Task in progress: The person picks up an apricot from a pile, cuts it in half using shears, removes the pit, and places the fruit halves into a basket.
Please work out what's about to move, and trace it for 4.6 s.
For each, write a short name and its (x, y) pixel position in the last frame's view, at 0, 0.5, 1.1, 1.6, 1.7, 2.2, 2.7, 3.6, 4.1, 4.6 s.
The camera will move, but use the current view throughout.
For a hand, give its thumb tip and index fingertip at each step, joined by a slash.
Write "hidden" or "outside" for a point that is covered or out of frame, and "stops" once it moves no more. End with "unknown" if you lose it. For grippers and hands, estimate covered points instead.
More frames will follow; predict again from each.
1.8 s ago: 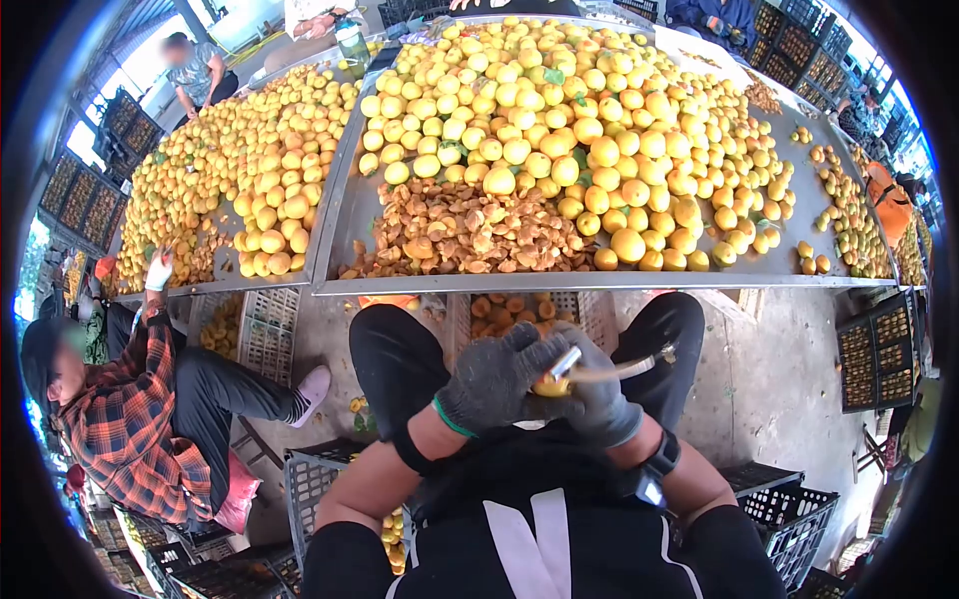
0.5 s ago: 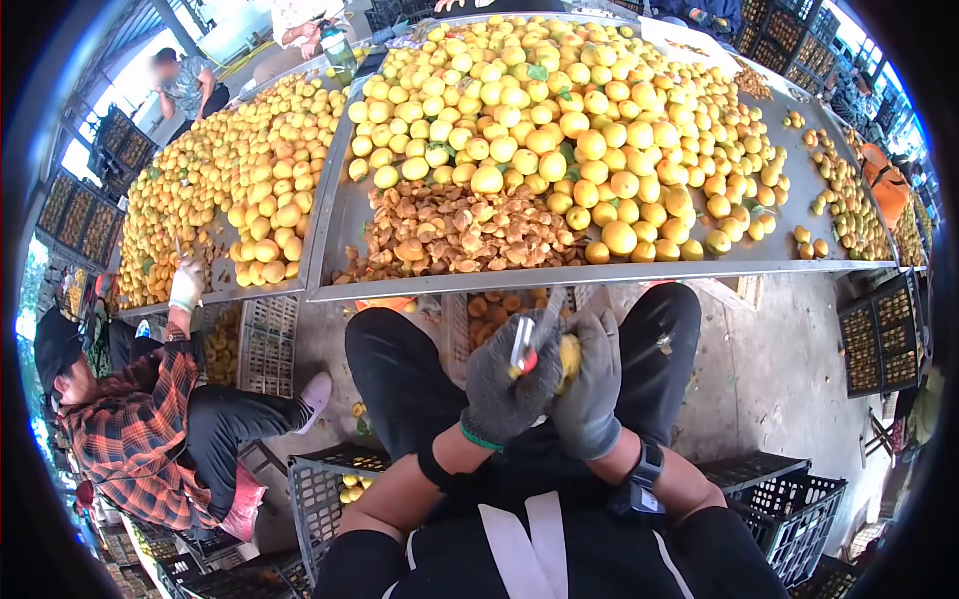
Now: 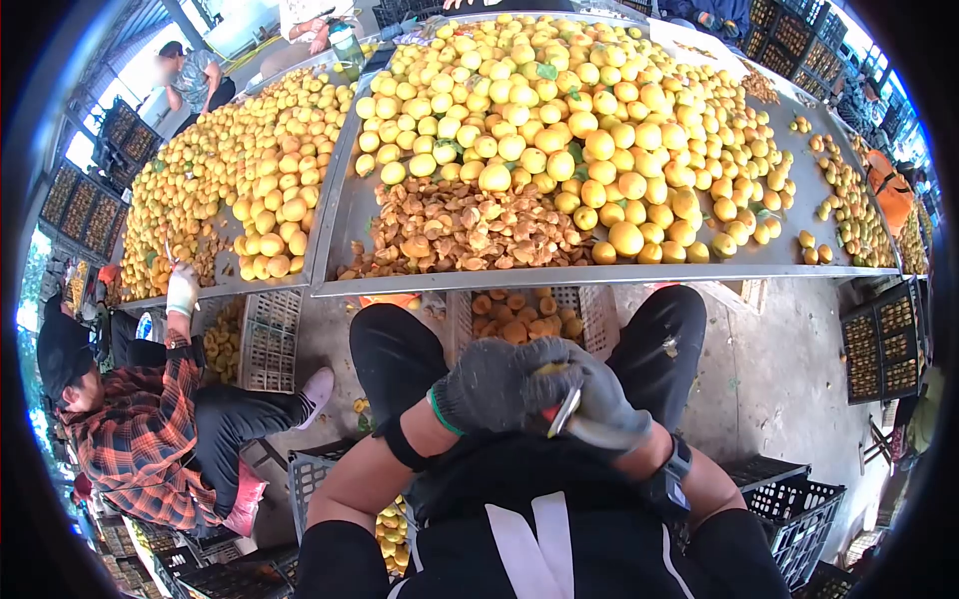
red-handled curved knife with peeler: (562, 412) (518, 324) (553, 390) (521, 313) (528, 311) (557, 384) (521, 314) (551, 367) (512, 302) (557, 416)
yellow apricot piece: (551, 376) (564, 346) (565, 367) (563, 334) (558, 339) (573, 366) (566, 339) (549, 380) (552, 328) (564, 381)
left hand: (561, 409)/(567, 365) (550, 328)/(552, 314) (562, 391)/(571, 343) (550, 322)/(553, 309) (546, 322)/(546, 312) (563, 392)/(582, 343) (550, 319)/(555, 311) (570, 366)/(578, 338) (535, 303)/(543, 303) (549, 398)/(586, 379)
right hand: (532, 403)/(531, 356) (568, 333)/(584, 302) (530, 382)/(534, 333) (566, 320)/(579, 294) (560, 318)/(557, 301) (538, 384)/(574, 316) (577, 318)/(574, 314) (550, 348)/(551, 326) (566, 306)/(566, 293) (547, 409)/(536, 366)

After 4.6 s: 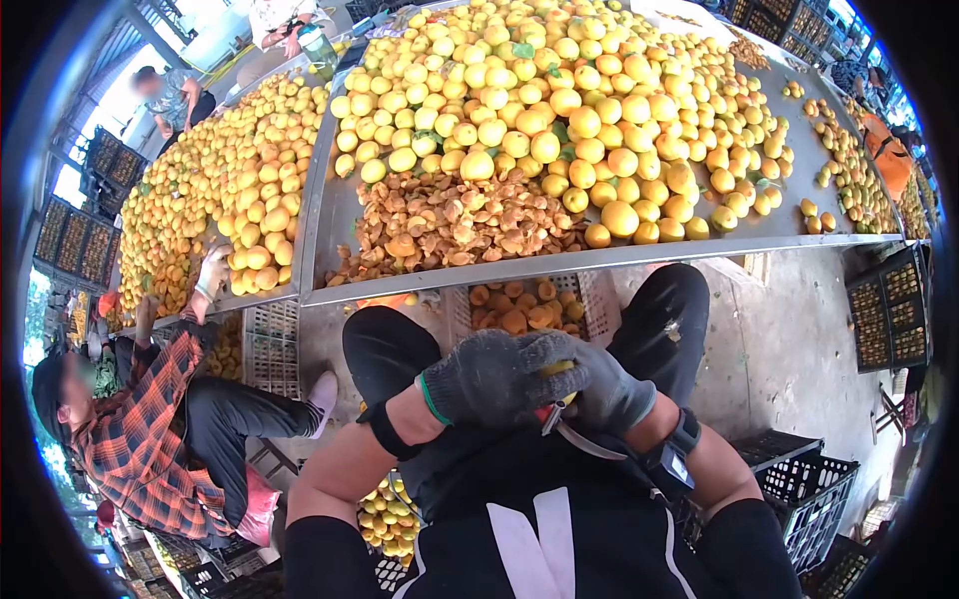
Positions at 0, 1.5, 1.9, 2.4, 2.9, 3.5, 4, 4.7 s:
red-handled curved knife with peeler: (553, 418) (517, 308) (534, 380) (547, 376) (533, 336) (476, 293) (523, 382) (495, 309)
yellow apricot piece: (559, 379) (556, 325) (554, 352) (569, 348) (575, 329) (547, 318) (550, 364) (530, 322)
left hand: (544, 399)/(581, 377) (542, 314)/(530, 291) (545, 386)/(569, 336) (576, 383)/(592, 308) (571, 321)/(576, 295) (532, 312)/(527, 279) (552, 386)/(557, 323) (536, 323)/(542, 307)
right hand: (544, 409)/(528, 366) (548, 318)/(537, 302) (572, 297)/(528, 332) (559, 346)/(566, 310) (584, 299)/(577, 308) (560, 285)/(550, 290) (545, 348)/(544, 310) (543, 306)/(544, 310)

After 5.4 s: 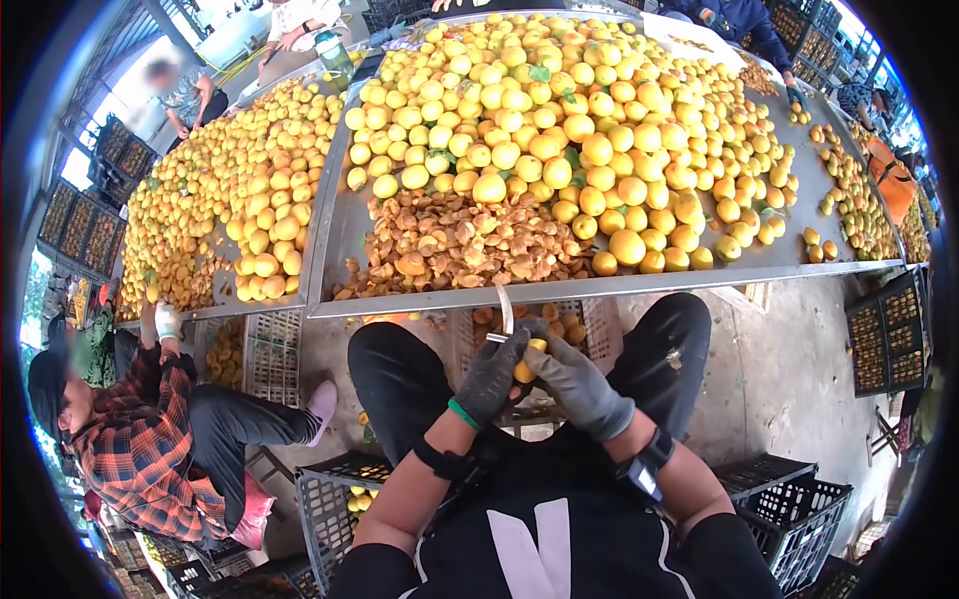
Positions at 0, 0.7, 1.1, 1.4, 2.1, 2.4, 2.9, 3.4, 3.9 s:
red-handled curved knife with peeler: (502, 338) (545, 367) (552, 352) (551, 369) (511, 352) (502, 341) (477, 355) (473, 373) (473, 384)
yellow apricot piece: (529, 361) (573, 383) (572, 385) (585, 375) (543, 443) (550, 444) (541, 427) (559, 423) (558, 420)
left hand: (512, 331)/(534, 335) (541, 377)/(542, 325) (538, 388)/(547, 331) (561, 397)/(537, 319) (526, 348)/(529, 307) (521, 336)/(524, 300) (496, 337)/(513, 314) (502, 355)/(511, 339) (505, 364)/(512, 349)
right hand: (533, 355)/(519, 340) (548, 382)/(554, 369) (558, 372)/(549, 355) (576, 365)/(562, 355) (536, 437)/(517, 425) (532, 432)/(519, 426) (529, 448)/(526, 417) (540, 444)/(538, 404) (538, 443)/(536, 405)

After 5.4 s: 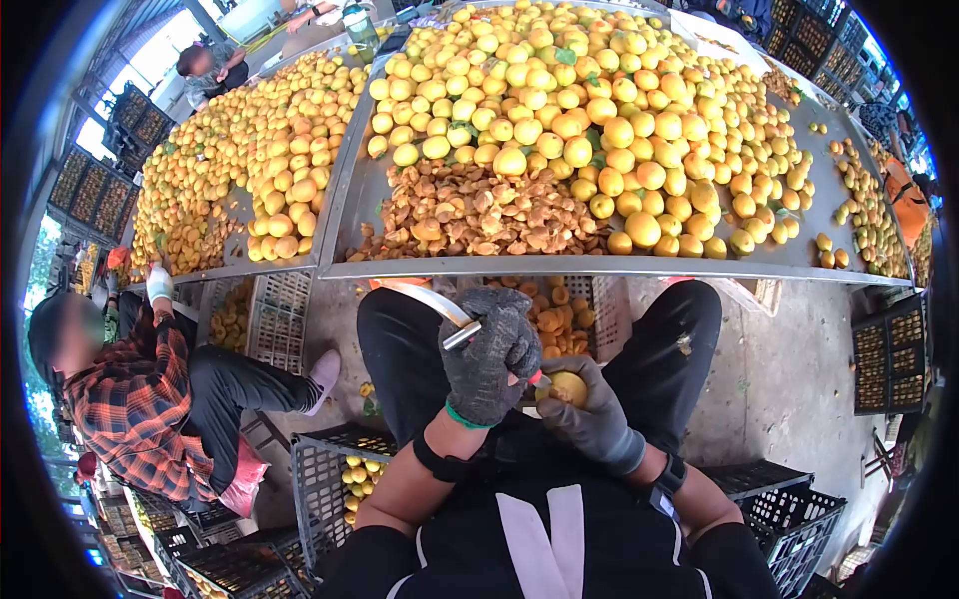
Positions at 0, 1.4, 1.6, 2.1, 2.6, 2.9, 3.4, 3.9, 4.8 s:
red-handled curved knife with peeler: (472, 335) (493, 320) (506, 304) (510, 292) (503, 336) (489, 333) (487, 338) (477, 350) (540, 390)
yellow apricot piece: (562, 391) (564, 395) (562, 396) (561, 386) (600, 355) (578, 365) (544, 403) (552, 394) (555, 398)
left hand: (511, 315)/(513, 304) (532, 296)/(541, 292) (542, 285)/(551, 283) (545, 270)/(550, 270) (540, 326)/(539, 329) (533, 323)/(534, 317) (534, 330)/(534, 318) (519, 335)/(518, 315) (579, 386)/(587, 371)
right hand: (544, 407)/(546, 372) (540, 408)/(555, 365) (541, 410)/(558, 363) (567, 385)/(549, 362) (609, 356)/(594, 320) (580, 371)/(579, 339) (534, 412)/(529, 380) (535, 411)/(537, 375) (535, 410)/(543, 378)

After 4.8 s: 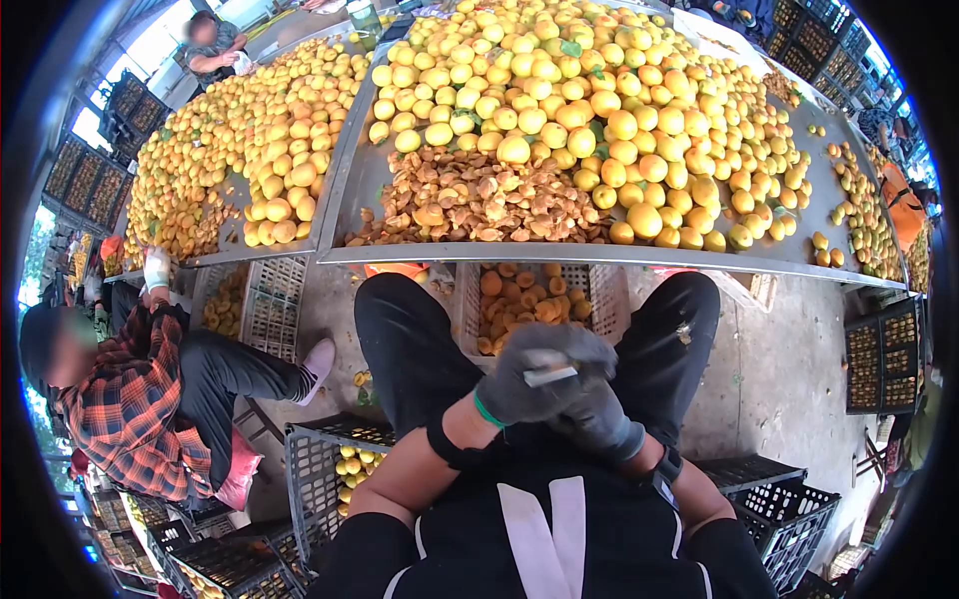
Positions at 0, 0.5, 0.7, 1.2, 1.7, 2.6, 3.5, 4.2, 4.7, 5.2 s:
red-handled curved knife with peeler: (551, 374) (514, 352) (512, 347) (492, 313) (477, 319) (520, 359) (530, 369) (531, 363) (518, 330) (547, 338)
yellow apricot piece: (562, 384) (563, 385) (563, 385) (559, 393) (555, 381) (586, 379) (585, 386) (581, 387) (563, 408) (562, 412)
left hand: (590, 370)/(598, 355) (570, 356)/(566, 331) (565, 365)/(566, 331) (542, 308)/(551, 302) (526, 305)/(527, 288) (570, 345)/(569, 330) (585, 367)/(597, 348) (584, 367)/(585, 343) (566, 319)/(569, 311) (597, 346)/(600, 335)
right hand: (542, 396)/(549, 364) (541, 399)/(548, 367) (540, 398)/(550, 366) (538, 409)/(547, 366) (552, 403)/(546, 363) (567, 402)/(560, 366) (564, 399)/(562, 363) (560, 401)/(554, 371) (552, 425)/(536, 390) (538, 438)/(540, 381)

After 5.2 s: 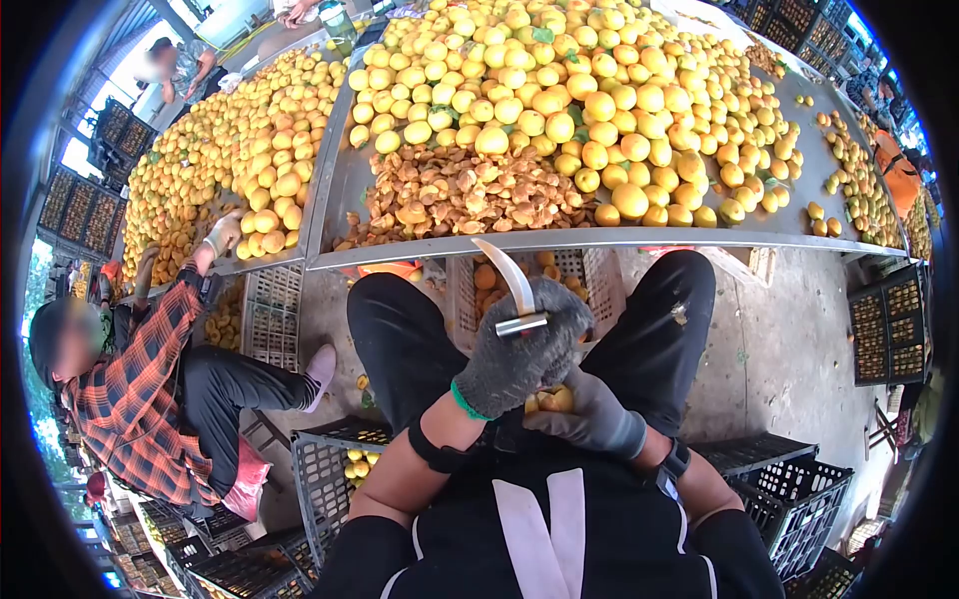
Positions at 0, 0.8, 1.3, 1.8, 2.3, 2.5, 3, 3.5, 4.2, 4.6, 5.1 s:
red-handled curved knife with peeler: (524, 325) (501, 294) (504, 281) (530, 348) (531, 353) (540, 358) (539, 386) (516, 352) (535, 373) (515, 348) (514, 368)
yellow apricot piece: (550, 400) (551, 404) (538, 387) (560, 345) (553, 341) (557, 342) (564, 366) (551, 342) (556, 362) (548, 335) (544, 357)
left hand: (577, 330)/(579, 318) (542, 280)/(546, 281) (542, 264)/(543, 267) (560, 360)/(548, 306) (562, 378)/(558, 311) (563, 375)/(564, 313) (564, 388)/(579, 340) (556, 377)/(549, 313) (557, 386)/(567, 336) (558, 376)/(548, 311) (559, 397)/(558, 334)
right hand: (527, 428)/(526, 370) (531, 445)/(541, 375) (542, 379)/(531, 362) (551, 360)/(555, 344) (563, 342)/(545, 322) (565, 346)/(547, 331) (571, 361)/(551, 335) (564, 348)/(553, 316) (559, 367)/(551, 329) (563, 343)/(557, 294) (544, 360)/(549, 306)

